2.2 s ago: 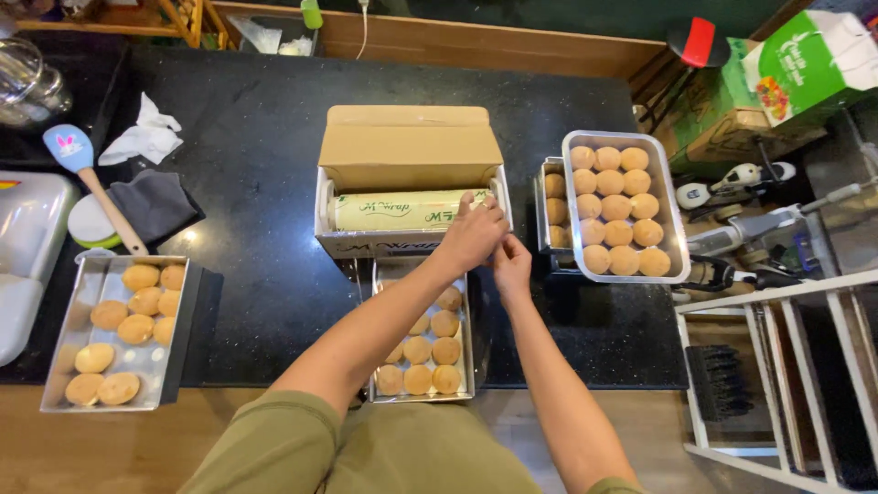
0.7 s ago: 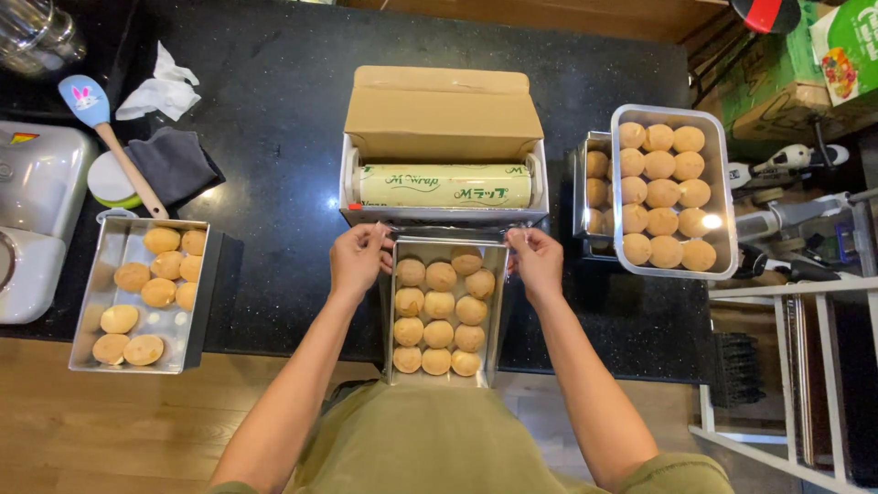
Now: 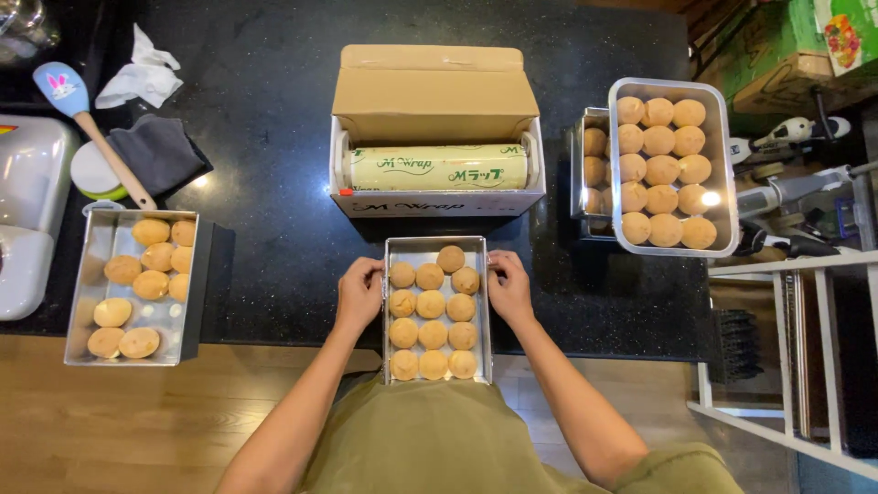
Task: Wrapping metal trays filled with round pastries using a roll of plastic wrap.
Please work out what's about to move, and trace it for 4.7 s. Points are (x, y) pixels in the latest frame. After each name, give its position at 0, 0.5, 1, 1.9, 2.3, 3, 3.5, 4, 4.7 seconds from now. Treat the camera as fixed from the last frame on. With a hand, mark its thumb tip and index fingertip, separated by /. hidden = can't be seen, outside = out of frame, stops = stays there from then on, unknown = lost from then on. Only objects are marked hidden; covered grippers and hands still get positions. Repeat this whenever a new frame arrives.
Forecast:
metal tray with thirteen pastries: (436, 310) (436, 310) (436, 310) (432, 318) (435, 310) (431, 307) (427, 323) (437, 358) (688, 172)
clear plastic wrap sheet: (436, 307) (436, 311) (433, 320) (433, 320) (435, 313) (430, 311) (426, 327) (437, 362) (692, 171)
left hand: (377, 269)/(382, 265) (371, 270)/(379, 278) (382, 285)/(371, 263) (381, 385)/(385, 393) (382, 386)/(385, 391) (377, 361)/(377, 364) (383, 341)/(374, 312) (384, 357)/(380, 326) (693, 105)/(712, 95)
right hand: (488, 269)/(487, 263) (489, 262)/(487, 272) (482, 269)/(482, 262) (494, 371)/(485, 378) (498, 362)/(487, 368) (485, 345)/(483, 365) (480, 315)/(487, 304) (479, 336)/(487, 321) (709, 199)/(742, 212)

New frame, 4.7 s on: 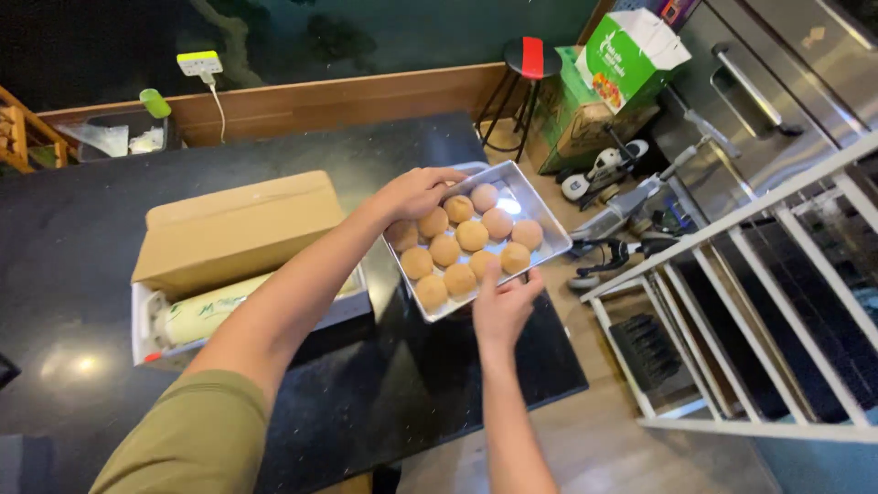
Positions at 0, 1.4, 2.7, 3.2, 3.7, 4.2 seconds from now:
metal tray with ten pastries: hidden outside (300, 443) stops
clear plastic wrap sheet: hidden hidden hidden (245, 347) (222, 294) outside
left hand: (453, 186)/(467, 174) outside (128, 435)/(89, 414) (155, 363)/(155, 360) (56, 246)/(82, 257) outside
right hand: (489, 262)/(525, 264) (317, 375)/(337, 352) (314, 404)/(332, 375) (321, 316)/(342, 321) (321, 206)/(316, 218) outside

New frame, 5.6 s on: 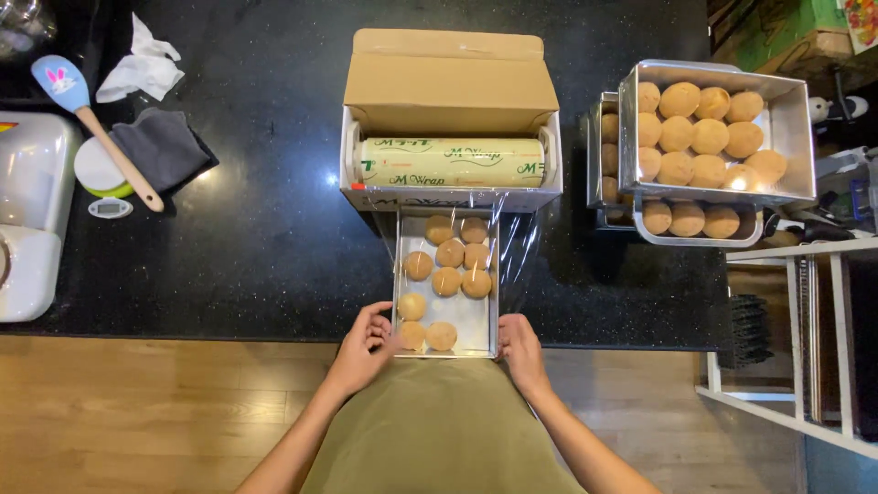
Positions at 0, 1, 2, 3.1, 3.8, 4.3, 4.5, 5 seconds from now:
clear plastic wrap sheet: (446, 274) (451, 281) (447, 272) (448, 278) (445, 292) stops
left hand: (400, 342)/(391, 309) (391, 325)/(390, 318) (368, 195)/(375, 205) (383, 204)/(391, 217) (384, 266)/(393, 253) (382, 248)/(388, 257) (390, 253)/(385, 254) (387, 331)/(389, 334)
right hand: (511, 319)/(498, 325) (523, 318)/(509, 326) (542, 183)/(552, 179) (514, 210)/(514, 218) (505, 254)/(499, 248) (502, 245)/(496, 255) (498, 247)/(497, 252) (502, 312)/(497, 314)

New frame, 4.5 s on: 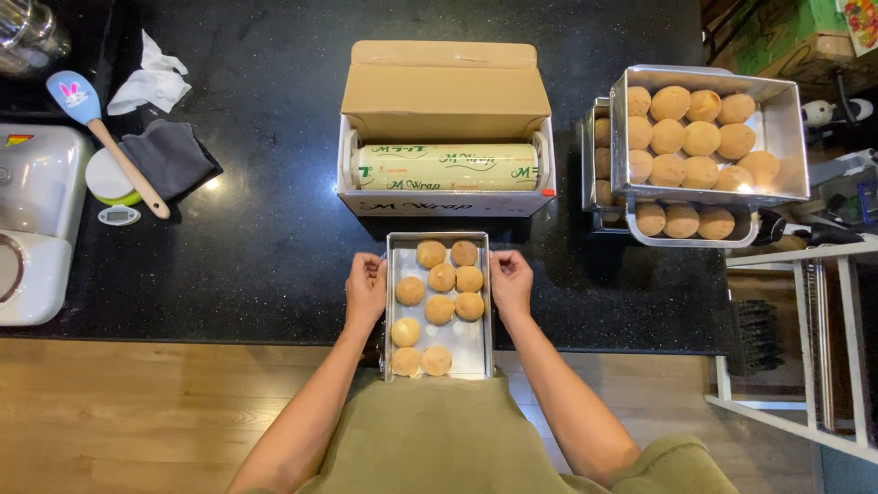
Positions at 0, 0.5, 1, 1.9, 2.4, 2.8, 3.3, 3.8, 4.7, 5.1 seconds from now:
metal tray with ten pastries: (438, 306) (440, 305) (440, 306) (425, 337) (425, 340) (429, 336) (580, 311) (733, 138) (625, 117) (625, 117)
cardboard plastic wrap dispenser box: (446, 148) (446, 148) (446, 148) (446, 148) (446, 148) (446, 148) (446, 148) (446, 148) (446, 148) (424, 197)
clear plastic wrap sheet: (438, 303) (439, 305) (439, 305) (432, 316) (433, 315) (434, 314) (558, 306) (712, 145) hidden hidden
left hand: (384, 261)/(379, 263) (382, 339)/(384, 342) (379, 332)/(377, 343) (372, 388)/(377, 375) (366, 373)/(376, 356) (396, 285)/(383, 253) (515, 270)/(507, 225) (682, 131)/(663, 91) (279, 145)/(293, 138) (328, 224)/(314, 217)
right hand: (491, 253)/(490, 259) (496, 317)/(491, 320) (495, 312)/(490, 322) (497, 372)/(487, 360) (489, 348)/(481, 353) (481, 323)/(488, 313) (627, 321)/(623, 300) (779, 148)/(770, 139) (579, 167)/(571, 149) (502, 159)/(497, 160)

